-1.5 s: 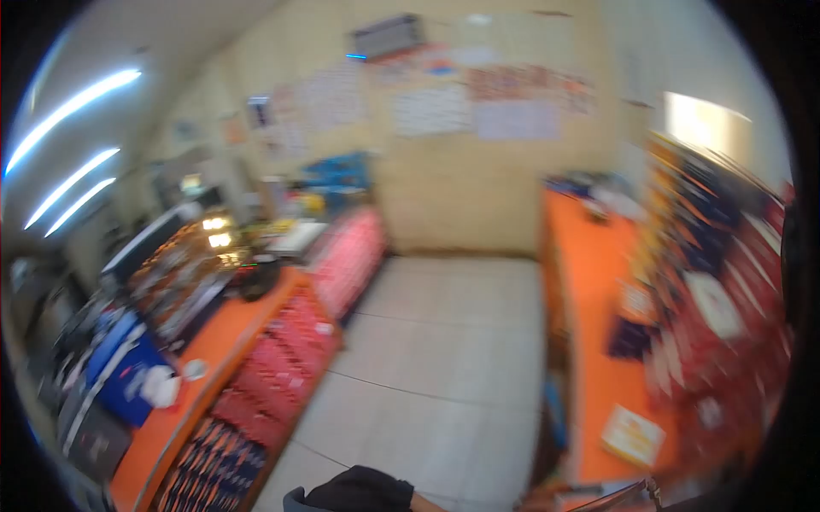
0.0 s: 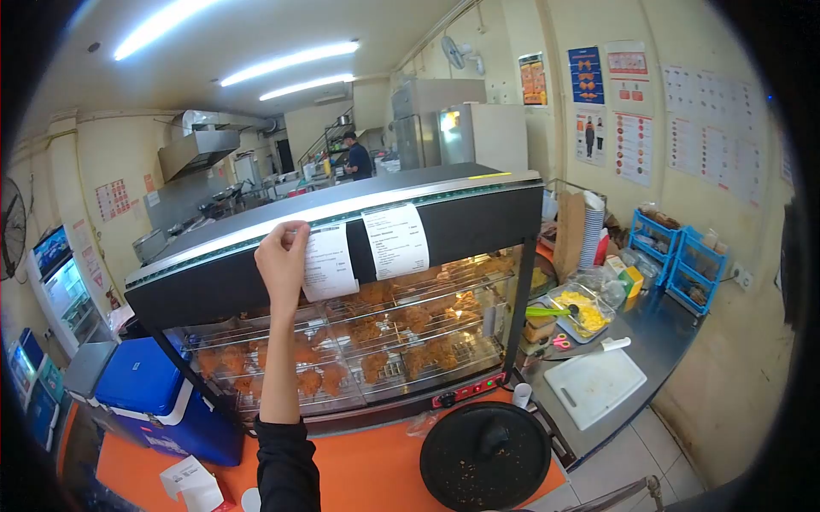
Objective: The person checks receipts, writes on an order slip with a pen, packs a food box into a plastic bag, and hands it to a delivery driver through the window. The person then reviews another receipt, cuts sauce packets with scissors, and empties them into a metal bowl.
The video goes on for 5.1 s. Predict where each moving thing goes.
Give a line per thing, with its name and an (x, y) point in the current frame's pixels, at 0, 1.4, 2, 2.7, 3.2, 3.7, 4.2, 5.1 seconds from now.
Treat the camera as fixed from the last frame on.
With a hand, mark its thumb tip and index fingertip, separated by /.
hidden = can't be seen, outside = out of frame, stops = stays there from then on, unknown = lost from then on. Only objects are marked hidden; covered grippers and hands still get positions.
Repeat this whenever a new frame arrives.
white printed order receipt: (328, 261) outside hidden hidden hidden hidden hidden hidden
left hand: (304, 223)/(299, 220) (525, 330)/(494, 277) unknown
right hand: outside/(551, 509) outside unknown

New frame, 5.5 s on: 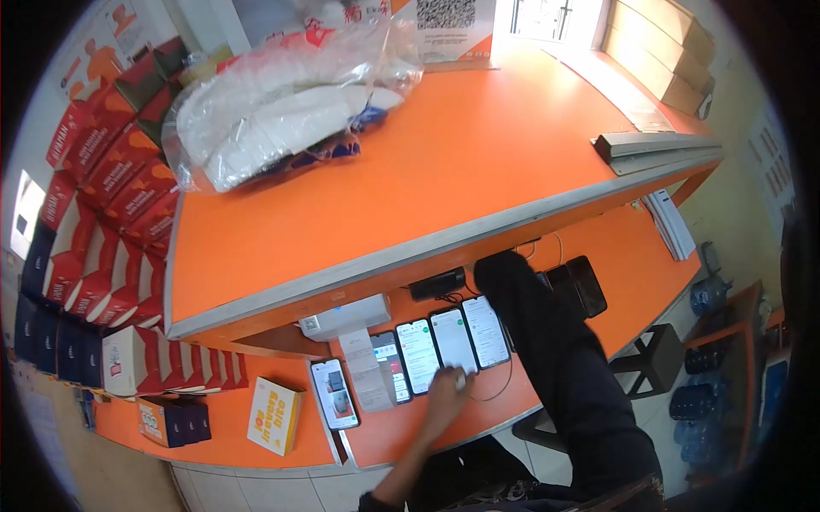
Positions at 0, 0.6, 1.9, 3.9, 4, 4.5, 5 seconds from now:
white printed order receipt: (460, 379) (527, 375) (665, 492) hidden (728, 351) (724, 471) hidden
black pen: hidden hidden outside (710, 274) (707, 291) (713, 444) hidden
left hand: (469, 373)/(459, 376) (490, 387)/(490, 364) (658, 482)/(661, 481) (718, 340)/(716, 339) (728, 350)/(726, 350) unknown
right hand: (450, 244)/(450, 239) (528, 376)/(523, 352) outside/(680, 507) (712, 269)/(709, 268) (719, 287)/(716, 289) (730, 468)/(723, 471) unknown

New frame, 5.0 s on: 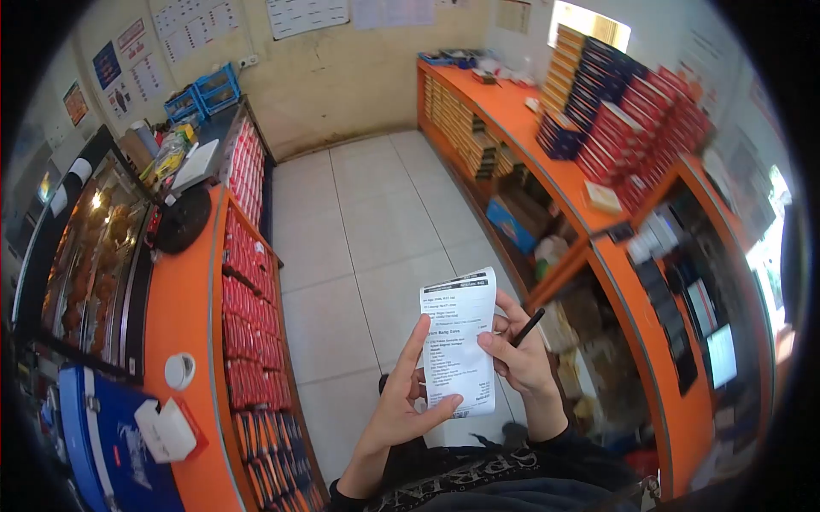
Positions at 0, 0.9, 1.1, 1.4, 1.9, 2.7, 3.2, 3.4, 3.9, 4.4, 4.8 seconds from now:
white printed order receipt: (459, 343) (429, 91) (445, 81) (459, 64) (454, 71) stops
black pen: (525, 329) (461, 88) (471, 86) (471, 75) (459, 74) stops
left hand: (457, 390)/(422, 311) (430, 89)/(430, 83) (445, 79)/(444, 73) (458, 63)/(462, 59) (450, 71)/(455, 67) (459, 65)/(461, 58) (488, 70)/(499, 71) (488, 73)/(498, 78) (475, 70)/(475, 67) (471, 75)/(472, 76) (474, 74)/(486, 74)
right hand: (482, 330)/(482, 283) (455, 78)/(456, 77) (466, 77)/(465, 77) (472, 66)/(469, 67) (456, 68)/(457, 67) (475, 67)/(481, 68) (496, 85)/(496, 86) (496, 85)/(496, 86) (486, 67)/(492, 67) (473, 69)/(474, 70) (486, 74)/(487, 72)

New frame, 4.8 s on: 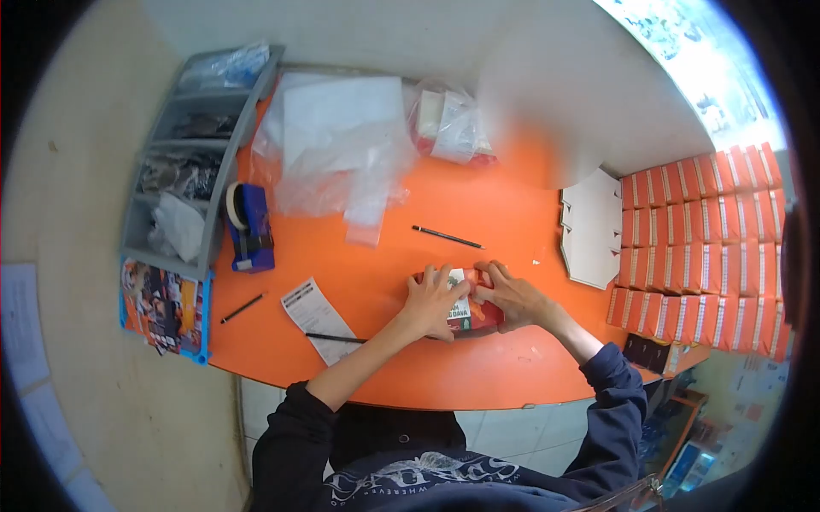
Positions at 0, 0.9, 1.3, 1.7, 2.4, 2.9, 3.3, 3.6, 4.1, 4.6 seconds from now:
clear plastic carrier bag: (343, 182) (343, 182) (343, 182) (343, 182) (352, 165) (368, 244) (443, 470) (410, 470) (402, 487) outside
left hand: (444, 337)/(463, 289) (241, 268)/(234, 245) (410, 331)/(415, 306) (457, 324)/(478, 287) (298, 156)/(301, 119) (342, 236)/(312, 203) (488, 424)/(476, 425) (425, 443)/(401, 450) (382, 481)/(376, 478) outside
right hand: (496, 320)/(480, 297) (246, 271)/(259, 278) (450, 332)/(440, 338) (471, 322)/(473, 332) (351, 131)/(350, 127) (416, 353)/(405, 324) (491, 447)/(536, 415) (470, 427)/(465, 423) (432, 480)/(436, 476) outside

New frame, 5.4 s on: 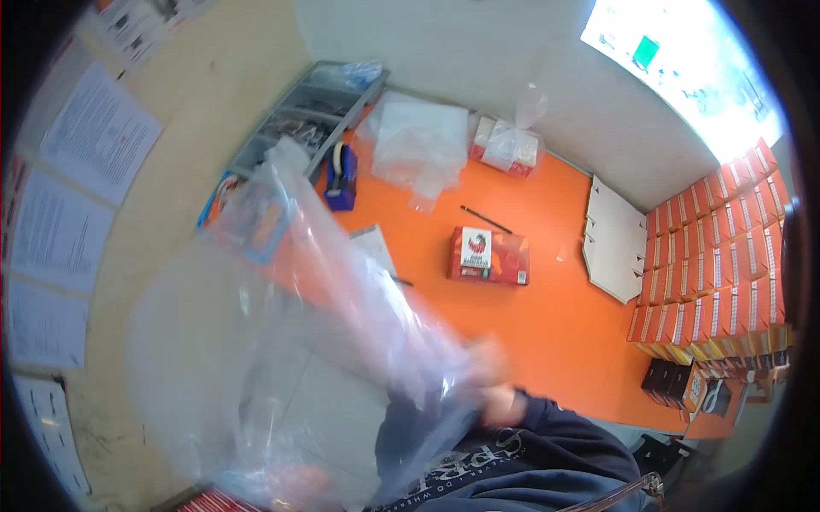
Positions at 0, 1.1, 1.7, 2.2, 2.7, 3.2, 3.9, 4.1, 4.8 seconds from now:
white printed order receipt: (374, 252) (374, 252) (374, 252) (374, 252) (374, 252) (249, 216) (295, 256) (305, 266) (317, 251)
red food box with chicken and rice: (489, 256) (435, 419) (364, 397) (308, 256) (319, 260) stops
clear plastic carrier bag: (301, 346) (373, 387) (396, 379) (328, 280) (282, 243) (279, 236) (333, 271) (320, 262) (293, 227)
left hand: (300, 438)/(297, 434) (409, 475)/(420, 458) (306, 380)/(310, 370) (286, 326)/(294, 316) (211, 223)/(208, 210) (207, 237)/(202, 196) (277, 260)/(277, 251) (232, 221)/(232, 210) (204, 172)/(210, 156)
right hand: (417, 361)/(411, 349) (434, 404)/(424, 390) (368, 387)/(361, 360) (318, 294)/(317, 287) (386, 203)/(390, 186) (247, 226)/(236, 219) (290, 247)/(286, 230) (290, 247)/(277, 230) (288, 145)/(286, 143)

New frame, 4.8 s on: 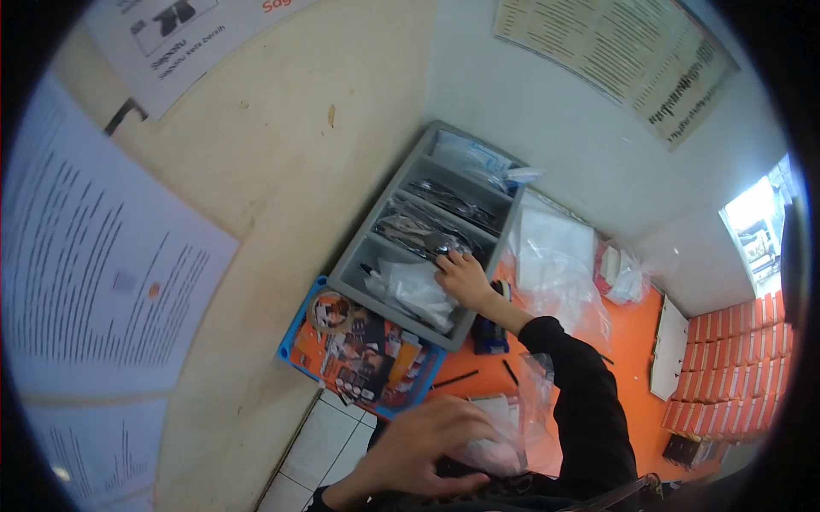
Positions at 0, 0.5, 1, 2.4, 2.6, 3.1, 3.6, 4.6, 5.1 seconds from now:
white printed order receipt: (493, 416) (493, 416) (493, 416) (493, 416) (493, 416) (493, 416) (493, 416) (476, 418) (475, 439)
red food box with chicken and rice: (487, 429) (487, 429) (487, 429) (487, 429) (487, 429) (487, 429) (487, 429) (480, 415) (468, 446)
clear plastic carrier bag: (502, 429) (494, 423) (494, 423) (506, 423) (490, 422) (489, 435) (499, 445) (484, 405) (478, 444)
clear disposable plastic glove: (413, 288) (430, 270) (538, 354) (555, 413) (469, 442) hidden hidden hidden hidden
left hand: (475, 450)/(484, 426) (419, 282)/(417, 265) (506, 311)/(505, 287) (513, 435)/(496, 402) (487, 468)/(488, 447) (503, 508)/(513, 497) (477, 443)/(475, 415) (508, 446)/(492, 433) (496, 460)/(492, 447)
right hand: (448, 281)/(444, 278) (453, 258)/(456, 255) (510, 298)/(521, 292) (560, 415)/(574, 400) (493, 456)/(487, 438) (547, 483)/(554, 466) (521, 472)/(508, 439) (496, 442)/(513, 422) (494, 451)/(503, 447)

